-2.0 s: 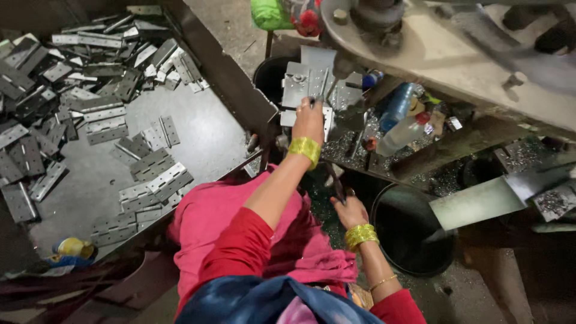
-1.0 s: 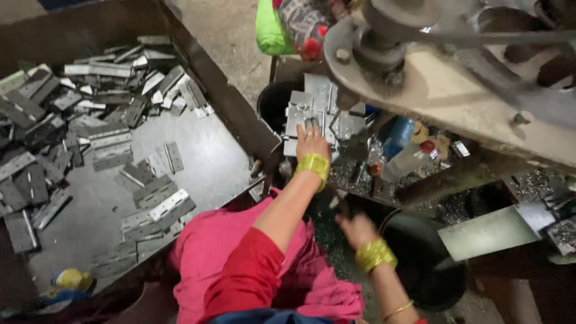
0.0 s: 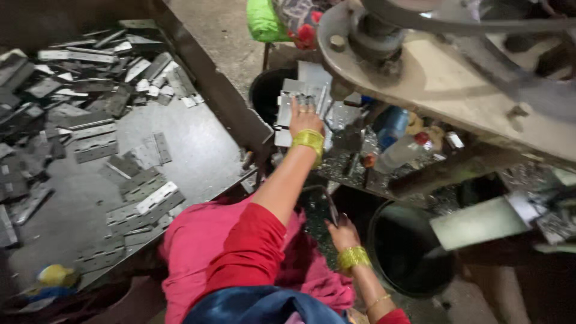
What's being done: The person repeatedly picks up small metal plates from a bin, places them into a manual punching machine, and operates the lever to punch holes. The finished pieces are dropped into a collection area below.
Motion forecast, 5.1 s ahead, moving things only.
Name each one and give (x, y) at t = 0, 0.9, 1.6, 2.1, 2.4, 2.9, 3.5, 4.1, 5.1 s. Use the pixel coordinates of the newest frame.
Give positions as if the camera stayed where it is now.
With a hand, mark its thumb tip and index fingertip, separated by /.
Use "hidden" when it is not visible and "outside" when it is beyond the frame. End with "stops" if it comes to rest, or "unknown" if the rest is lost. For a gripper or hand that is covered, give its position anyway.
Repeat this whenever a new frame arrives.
dark metal machine lever: (331, 209) (332, 167) (335, 177) (336, 186) (339, 179) (340, 178) (337, 170) (340, 176) (340, 184)
steel hinge plate: hidden (312, 127) (315, 99) (316, 88) (318, 81) (312, 86) (322, 60) stops
steel hinge plate: hidden hidden hidden hidden hidden hidden (141, 172) (318, 110) (321, 101)
left hand: (317, 123)/(313, 110) (316, 144)/(309, 134) (320, 121)/(311, 112) (317, 109)/(313, 100) (323, 107)/(315, 95) (312, 112)/(314, 103) (148, 164)/(143, 154) (332, 130)/(335, 128) (324, 115)/(318, 107)
right hand: (325, 219)/(337, 218) (326, 176)/(338, 175) (331, 195)/(342, 195) (334, 189)/(346, 189) (338, 189)/(347, 187) (336, 191)/(349, 195) (336, 189)/(350, 189) stops

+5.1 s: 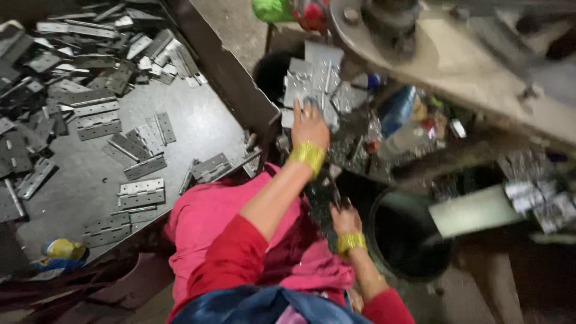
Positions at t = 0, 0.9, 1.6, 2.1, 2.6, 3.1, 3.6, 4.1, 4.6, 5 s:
dark metal machine lever: (335, 193) (340, 179) (339, 180) (340, 178) (340, 178) (335, 165) (337, 176) (333, 185) stops
steel hinge plate: (320, 108) (321, 101) (322, 84) (322, 82) hidden hidden hidden hidden hidden hidden
steel hinge plate: hidden hidden hidden hidden (329, 115) (319, 106) (319, 108) (316, 94) (309, 84) (319, 80)
left hand: (321, 124)/(316, 114) (316, 122)/(315, 113) (320, 108)/(319, 99) (314, 120)/(312, 108) (344, 114)/(346, 105) (328, 122)/(318, 117) (322, 124)/(313, 116) (325, 117)/(314, 108) (317, 106)/(314, 93) (327, 100)/(320, 86)
right hand: (333, 200)/(344, 197) (331, 200)/(340, 196) (332, 197)/(341, 196) (339, 193)/(352, 189) (335, 193)/(345, 185) (331, 184)/(345, 183) (331, 196)/(342, 201) (331, 194)/(342, 198) (331, 193)/(343, 192) (333, 196)/(344, 190)

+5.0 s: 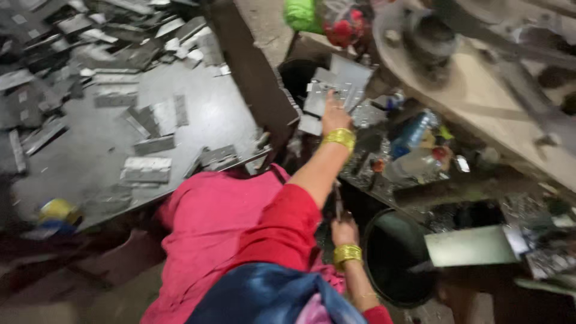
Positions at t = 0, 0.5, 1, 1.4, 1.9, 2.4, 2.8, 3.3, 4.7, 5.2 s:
dark metal machine lever: (338, 202) (348, 178) (339, 168) (342, 176) (342, 179) (340, 192) (340, 190) (342, 187) (342, 176) (331, 201)
steel hinge plate: (219, 157) (222, 153) (228, 135) (291, 137) (328, 126) (332, 121) (337, 109) (342, 97) hidden hidden
left hand: (349, 118)/(344, 103) (220, 144)/(219, 141) (223, 145)/(221, 134) (283, 140)/(284, 136) (330, 142)/(325, 135) (333, 137)/(329, 130) (333, 129)/(331, 125) (335, 118)/(333, 107) (330, 146)/(326, 139) (333, 137)/(325, 133)
right hand: (336, 210)/(347, 207) (356, 181)/(373, 180) (344, 170)/(359, 161) (346, 186)/(359, 186) (341, 190)/(350, 187) (332, 205)/(342, 210) (333, 206)/(343, 212) (332, 207)/(340, 195) (347, 181)/(361, 173) (324, 207)/(335, 206)

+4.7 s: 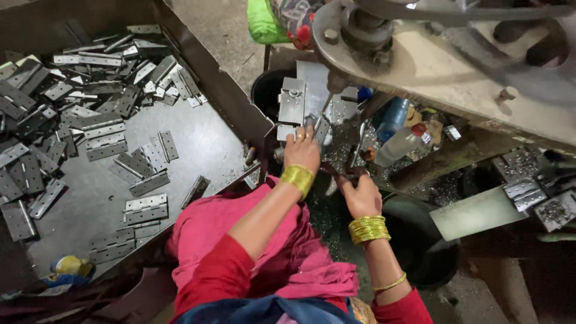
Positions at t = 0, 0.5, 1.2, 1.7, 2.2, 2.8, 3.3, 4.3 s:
dark metal machine lever: (335, 175) (334, 201) (341, 181) (338, 192) (336, 186) (318, 163) (337, 159) (333, 201)
steel hinge plate: (315, 130) (316, 120) (315, 104) (316, 95) stops
steel hinge plate: (195, 192) (195, 192) (195, 192) (195, 192) (208, 173) (282, 160) (318, 124) (311, 117)
left hand: (317, 148)/(313, 142) (319, 138)/(311, 136) (316, 123)/(312, 121) (323, 120)/(316, 108) (226, 164)/(218, 165) (273, 165)/(266, 155) (314, 145)/(317, 133) (314, 137)/(309, 132)
right hand: (341, 178)/(354, 167) (329, 208)/(340, 205) (336, 206)/(345, 204) (337, 206)/(342, 193) (337, 202)/(349, 207) (294, 179)/(298, 166) (345, 154)/(353, 135) (332, 209)/(340, 205)

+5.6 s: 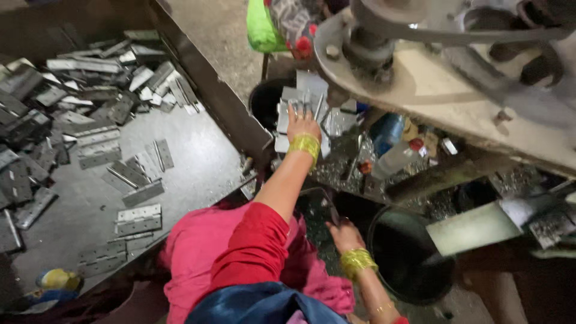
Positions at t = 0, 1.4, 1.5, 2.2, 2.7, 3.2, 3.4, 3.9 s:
dark metal machine lever: (332, 211) (336, 183) (332, 185) (333, 204) (334, 203) (331, 214) (335, 196) (334, 208)
steel hinge plate: hidden (315, 139) (313, 147) (313, 136) (314, 128) (313, 125) (313, 116) (316, 108)
left hand: (313, 126)/(311, 115) (315, 156)/(312, 152) (310, 160)/(307, 156) (313, 154)/(308, 144) (316, 147)/(308, 139) (312, 140)/(308, 128) (313, 135)/(309, 134) (325, 133)/(314, 121)
right hand: (324, 227)/(335, 225) (338, 187)/(344, 181) (334, 187)/(345, 181) (327, 221)/(336, 220) (328, 219)/(336, 213) (331, 218)/(343, 216) (331, 219)/(341, 220) (334, 218)/(345, 216)

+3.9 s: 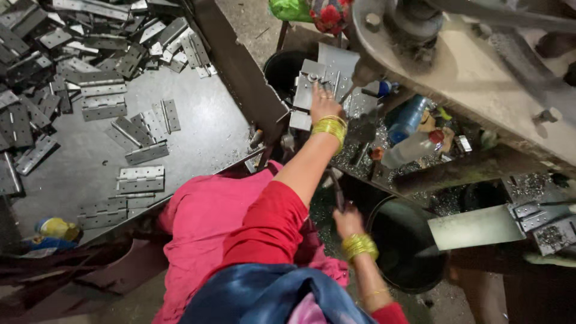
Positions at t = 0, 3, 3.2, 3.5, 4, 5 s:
dark metal machine lever: (337, 193) hidden (360, 151) (365, 160) (346, 158) (346, 162)
bunch of steel hinges: hidden (107, 131) (144, 133) (154, 139) stops
steel hinge plate: hidden (45, 142) (45, 142) (50, 137) (51, 176) (164, 117)
left hand: (340, 114)/(331, 100) (104, 145)/(99, 133) (138, 138)/(141, 130) (77, 130)/(76, 130) (84, 163)/(80, 161) (166, 126)/(171, 121)

